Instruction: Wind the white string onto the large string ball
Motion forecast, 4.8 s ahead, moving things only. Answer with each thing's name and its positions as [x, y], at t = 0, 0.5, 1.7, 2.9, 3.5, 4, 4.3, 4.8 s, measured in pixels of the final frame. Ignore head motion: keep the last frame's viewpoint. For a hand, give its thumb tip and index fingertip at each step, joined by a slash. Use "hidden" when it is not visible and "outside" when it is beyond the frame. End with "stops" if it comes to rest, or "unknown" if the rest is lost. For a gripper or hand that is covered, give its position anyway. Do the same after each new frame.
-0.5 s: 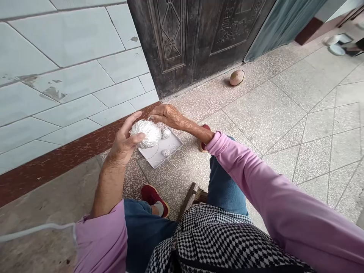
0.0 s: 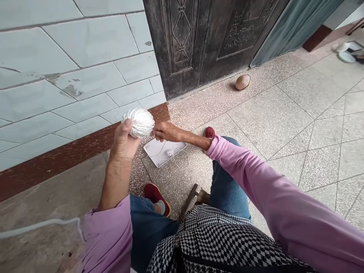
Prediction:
large white string ball: [139, 123] [143, 129] [142, 126] [158, 136] [143, 124] [132, 121] [136, 123] [153, 134]
left hand: [132, 117]/[136, 116] [149, 123]/[141, 122] [140, 123]/[140, 120] [158, 128]/[158, 132] [136, 124]/[141, 115] [132, 118]/[129, 113] [146, 124]/[132, 115] [156, 132]/[152, 127]
right hand: [154, 133]/[156, 138] [147, 120]/[151, 127] [151, 132]/[156, 138] [141, 118]/[160, 119] [144, 117]/[157, 120] [145, 130]/[149, 136] [138, 130]/[148, 133] [140, 125]/[157, 124]

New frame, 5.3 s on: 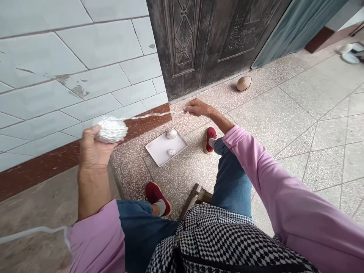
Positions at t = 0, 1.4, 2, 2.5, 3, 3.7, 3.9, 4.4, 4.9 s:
large white string ball: [111, 129] [153, 140] [133, 128] [156, 138] [139, 130] [150, 133] [153, 134] [157, 139] [135, 126]
left hand: [106, 125]/[104, 125] [152, 136]/[154, 135] [137, 127]/[126, 125] [158, 138]/[156, 132] [134, 128]/[136, 123] unknown
right hand: [182, 109]/[186, 113] [152, 124]/[154, 127] [145, 142]/[150, 147] [141, 116]/[156, 122] [147, 126]/[155, 129] [138, 125]/[151, 129] [142, 113]/[156, 120] [143, 121]/[157, 123] [149, 129]/[155, 134]

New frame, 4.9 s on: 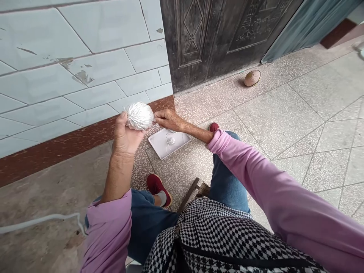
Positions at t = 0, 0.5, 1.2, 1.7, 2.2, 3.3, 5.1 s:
large white string ball: [139, 116] [139, 118] [161, 131] [140, 117] [141, 119] [140, 117] hidden
left hand: [127, 109]/[132, 110] [141, 112]/[134, 114] [162, 127]/[160, 121] [129, 110]/[135, 109] [145, 114]/[138, 115] [128, 109]/[139, 108] unknown
right hand: [153, 120]/[159, 126] [145, 124]/[154, 129] [149, 115]/[163, 114] [154, 120]/[160, 125] [146, 124]/[154, 128] [154, 116]/[157, 121] [209, 106]/[207, 108]

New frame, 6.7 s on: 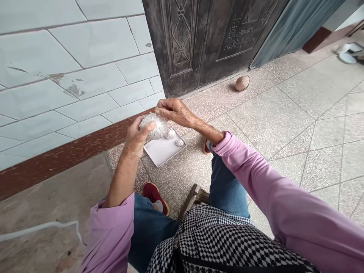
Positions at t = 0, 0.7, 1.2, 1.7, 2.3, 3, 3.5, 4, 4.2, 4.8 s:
large white string ball: [154, 126] [149, 121] [133, 123] [150, 131] [138, 124] [140, 124] [128, 122] [135, 127] [148, 132] [116, 133]
left hand: [155, 120]/[151, 118] [145, 119]/[146, 112] [135, 114]/[124, 116] [156, 127]/[152, 123] [122, 115]/[139, 115] [129, 118]/[127, 118] [123, 118]/[123, 115] [144, 127]/[130, 123] [153, 131]/[146, 127] [130, 138]/[112, 128]
right hand: [145, 110]/[162, 116] [142, 110]/[157, 113] [144, 138]/[152, 141] [144, 121]/[159, 121] [147, 121]/[155, 124] [141, 135]/[142, 123] [145, 132]/[144, 129] [142, 130]/[151, 133] [143, 121]/[154, 125] [171, 119]/[175, 120]

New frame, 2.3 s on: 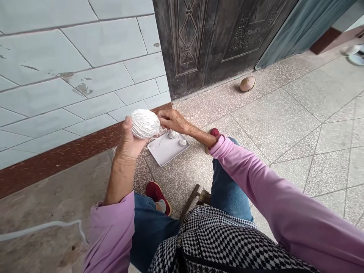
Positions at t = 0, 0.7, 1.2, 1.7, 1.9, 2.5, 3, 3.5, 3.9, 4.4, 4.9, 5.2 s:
large white string ball: [144, 124] [145, 123] [134, 121] [141, 126] [153, 132] [122, 132] [140, 145] [142, 140] [143, 135] [125, 126] [149, 132] [152, 136]
left hand: [129, 114]/[145, 114] [136, 117]/[133, 117] [131, 117]/[129, 114] [149, 127]/[136, 122] [158, 131]/[151, 126] [136, 137]/[117, 126] [148, 145]/[139, 137] [151, 143]/[143, 134] [135, 129]/[142, 127] [129, 121]/[117, 120] [149, 128]/[146, 127] [155, 132]/[150, 128]
right hand: [152, 120]/[161, 124] [147, 134]/[147, 123] [150, 131]/[149, 128] [148, 130]/[156, 132] [149, 120]/[159, 125] [176, 119]/[180, 120] [183, 112]/[179, 113] [155, 134]/[156, 134] [151, 123]/[158, 128] [142, 150]/[151, 155] [146, 113]/[157, 123] [143, 117]/[157, 124]

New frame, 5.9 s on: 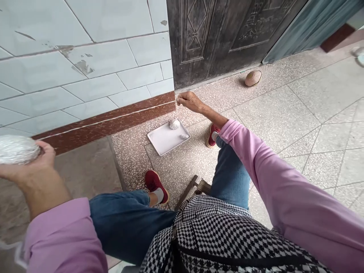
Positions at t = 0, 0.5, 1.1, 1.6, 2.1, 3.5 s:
large white string ball: [93, 129] [31, 135] [134, 101] [125, 104] [130, 102] [151, 109]
right hand: [178, 99]/[180, 105] [193, 100]/[189, 102] [145, 114]/[143, 113] [150, 109]/[142, 100] [144, 111]/[149, 118] [148, 90]/[162, 102]

